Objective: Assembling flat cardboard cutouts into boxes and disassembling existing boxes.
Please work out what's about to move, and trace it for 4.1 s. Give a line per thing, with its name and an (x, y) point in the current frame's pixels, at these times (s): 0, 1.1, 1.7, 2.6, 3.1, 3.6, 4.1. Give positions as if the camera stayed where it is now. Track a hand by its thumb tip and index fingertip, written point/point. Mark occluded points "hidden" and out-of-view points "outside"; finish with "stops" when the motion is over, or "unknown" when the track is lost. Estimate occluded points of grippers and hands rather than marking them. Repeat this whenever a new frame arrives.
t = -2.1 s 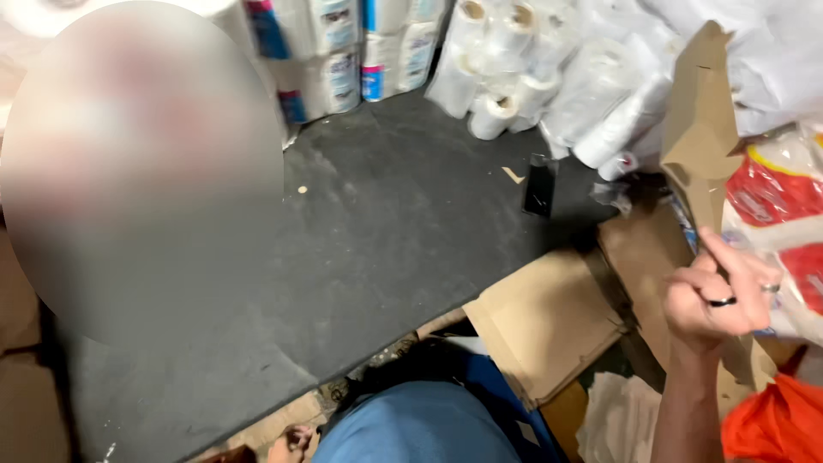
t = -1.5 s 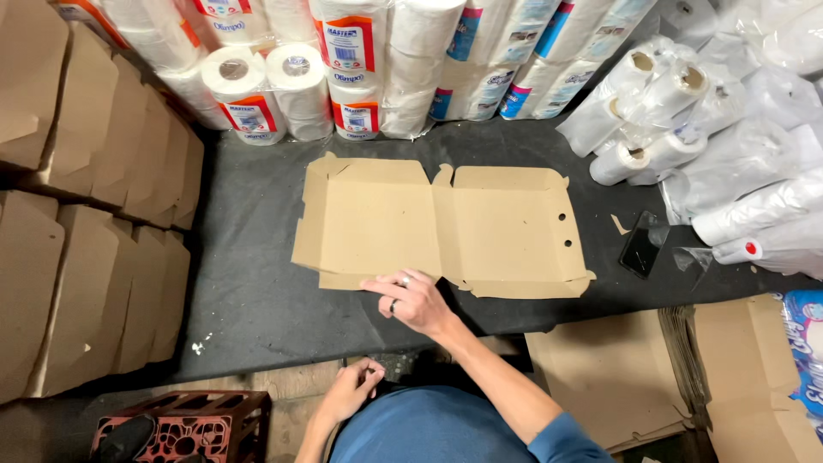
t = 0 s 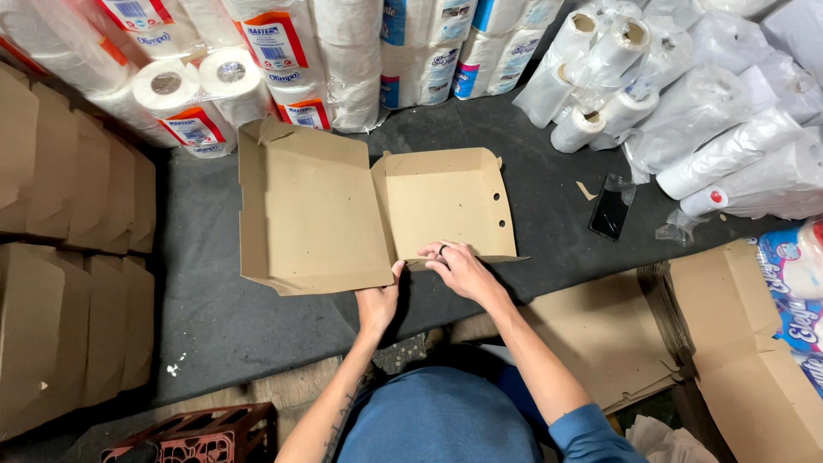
brown cardboard clamshell box: (381, 212) (433, 202) (432, 204) (436, 201) (443, 225) (420, 228) (322, 241)
left hand: (402, 261)/(379, 254) (440, 315)/(438, 302) (321, 307)/(328, 304) (364, 293)/(353, 293) (410, 335)/(434, 321) (421, 318)/(407, 302) (398, 280)/(386, 282)
right hand: (427, 263)/(420, 254) (458, 253)/(452, 263) (386, 275)/(384, 278) (398, 288)/(412, 296) (493, 298)/(509, 266) (501, 245)/(504, 225) (459, 290)/(458, 275)

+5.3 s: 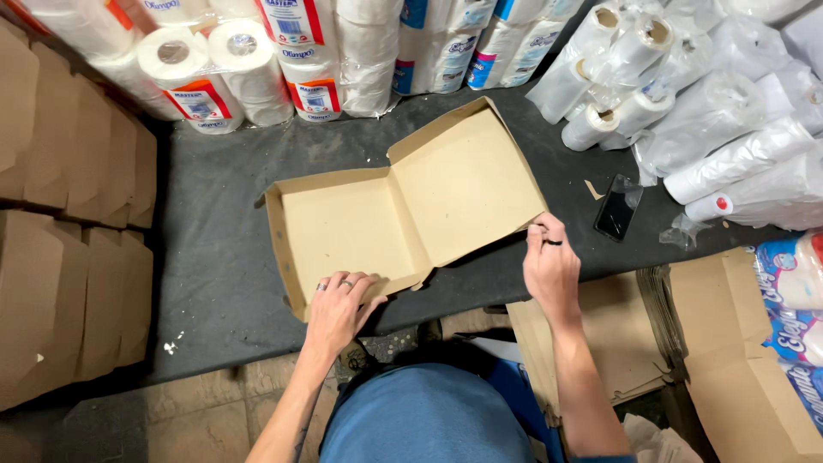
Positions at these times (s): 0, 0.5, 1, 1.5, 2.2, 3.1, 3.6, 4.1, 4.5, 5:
brown cardboard clamshell box: (409, 212) (409, 210) (404, 207) (389, 207) (403, 194) (400, 188) stops
left hand: (382, 300)/(375, 281) (379, 277)/(376, 281) (379, 277)/(377, 279) (377, 279)/(379, 278) (380, 324)/(399, 314) (411, 294)/(411, 292) (326, 301)/(327, 301) (330, 291)/(325, 293) (338, 293)/(333, 293) (340, 291)/(335, 286)
right hand: (538, 227)/(540, 222) (425, 278)/(422, 271) (405, 270)/(408, 272) (400, 270)/(400, 272) (430, 284)/(422, 264) (437, 302)/(432, 302) (434, 304)/(428, 301) (436, 304)/(426, 302) (433, 304)/(426, 302) (450, 211)/(459, 184)

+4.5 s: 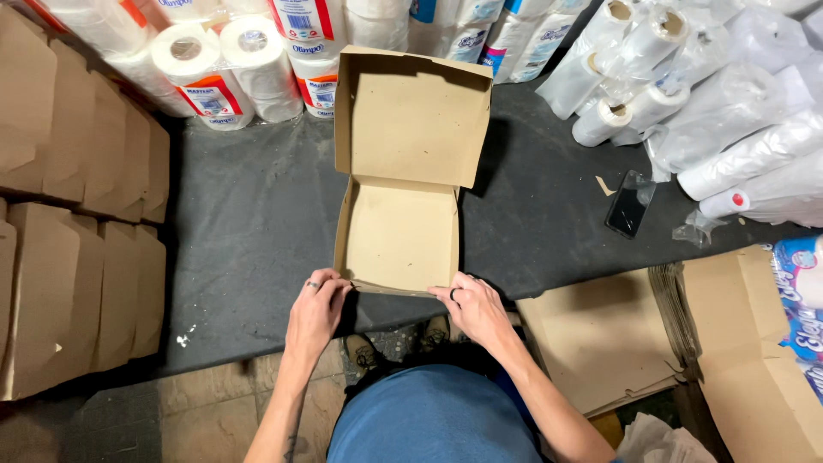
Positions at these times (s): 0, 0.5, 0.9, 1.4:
brown cardboard clamshell box: (405, 180) (408, 181) (409, 178) (410, 231)
left hand: (350, 288)/(345, 289) (351, 286)/(347, 282) (356, 290)/(353, 287) (332, 279)/(344, 274)
right hand: (444, 300)/(437, 298) (462, 207)/(471, 180) (458, 184)/(473, 154) (503, 235)/(480, 251)

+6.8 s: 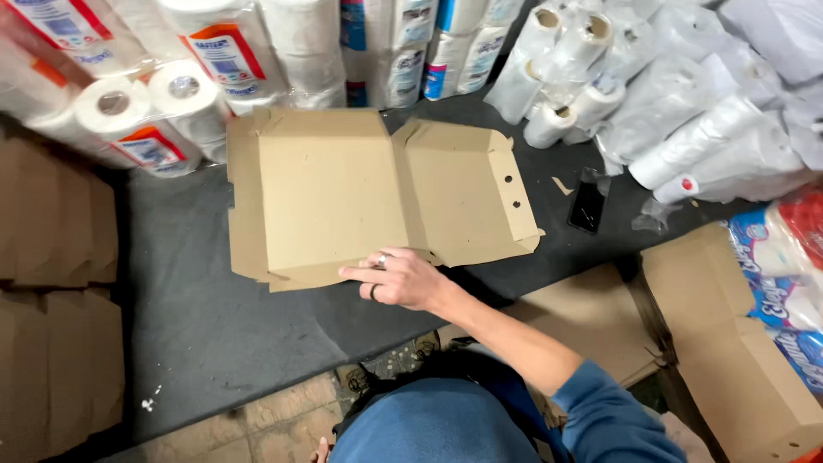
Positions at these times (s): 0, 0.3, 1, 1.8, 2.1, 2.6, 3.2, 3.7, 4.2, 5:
brown cardboard clamshell box: (401, 195) (357, 245) (363, 240) (366, 224) (366, 221) (398, 225) (398, 223) (388, 225) (388, 223) (396, 236)
right hand: (354, 282)/(375, 289) (316, 317)/(325, 330) (418, 276)/(419, 276) (409, 273)/(411, 271) (404, 274)/(403, 270) (423, 273)/(424, 280) (395, 305)/(369, 284) (340, 300)/(342, 299) (340, 300)/(341, 299) (434, 330)/(442, 315)

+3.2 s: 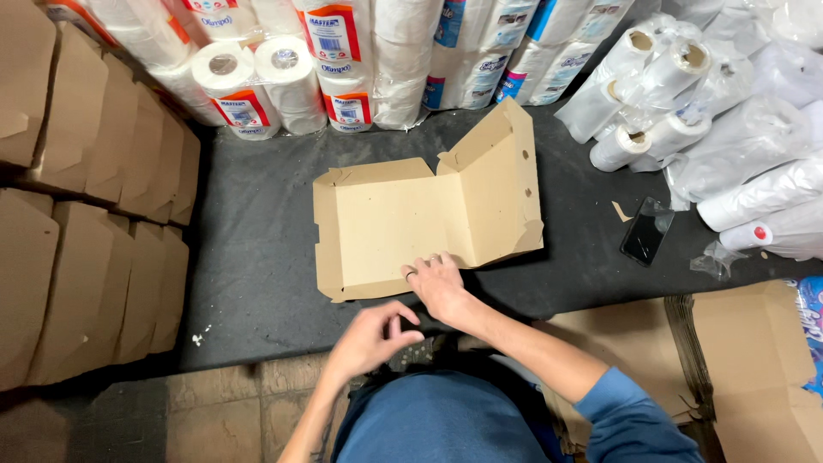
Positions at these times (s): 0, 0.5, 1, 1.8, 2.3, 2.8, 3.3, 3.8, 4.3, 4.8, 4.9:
brown cardboard clamshell box: (447, 216) (438, 215) (439, 214) (445, 227) (424, 223) (376, 221) (374, 224) (375, 223) (398, 219) (413, 221) (405, 220)
left hand: (421, 337)/(417, 328) (320, 298)/(329, 291) (352, 281)/(349, 271) (442, 354)/(448, 356) (407, 310)/(408, 302) (421, 292)/(408, 285) (421, 288)/(410, 280) (419, 292)/(411, 284) (386, 304)/(390, 284) (398, 279)/(394, 282) (398, 278)/(395, 282)
right hand: (430, 295)/(408, 270) (381, 278)/(382, 278) (381, 278)/(381, 278) (465, 325)/(475, 312) (515, 256)/(508, 244) (472, 301)/(472, 289) (480, 301)/(475, 296) (459, 293)/(462, 276) (524, 264)/(518, 256) (446, 299)/(442, 304) (437, 294)/(434, 288)

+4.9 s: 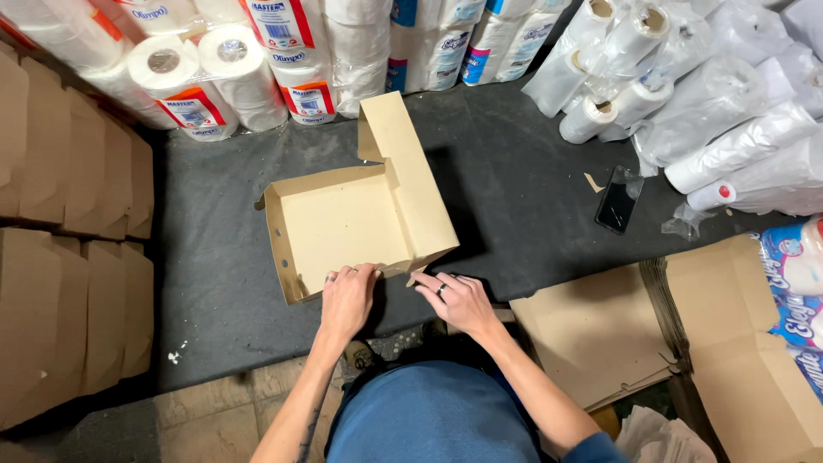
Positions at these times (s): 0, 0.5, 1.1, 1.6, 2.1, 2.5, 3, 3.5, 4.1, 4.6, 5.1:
brown cardboard clamshell box: (379, 212) (375, 211) (369, 209) (385, 207) (381, 190) (385, 201) (374, 190) stops
left hand: (378, 272)/(375, 276) (378, 274)/(376, 278) (368, 291)/(370, 277) (378, 310)/(374, 306) (411, 275)/(407, 275) (411, 266)/(407, 276) (409, 265)/(405, 273) (382, 320)/(370, 291) (346, 290)/(346, 289) (354, 287)/(352, 288) (338, 291)/(335, 283)
right hand: (419, 285)/(415, 279) (410, 265)/(416, 276) (404, 269)/(420, 284) (425, 264)/(436, 235) (449, 279)/(445, 273) (447, 277)/(443, 273) (429, 277)/(427, 267) (428, 273)/(435, 278) (432, 269)/(438, 274) (435, 270)/(430, 267) (436, 258)/(435, 235)

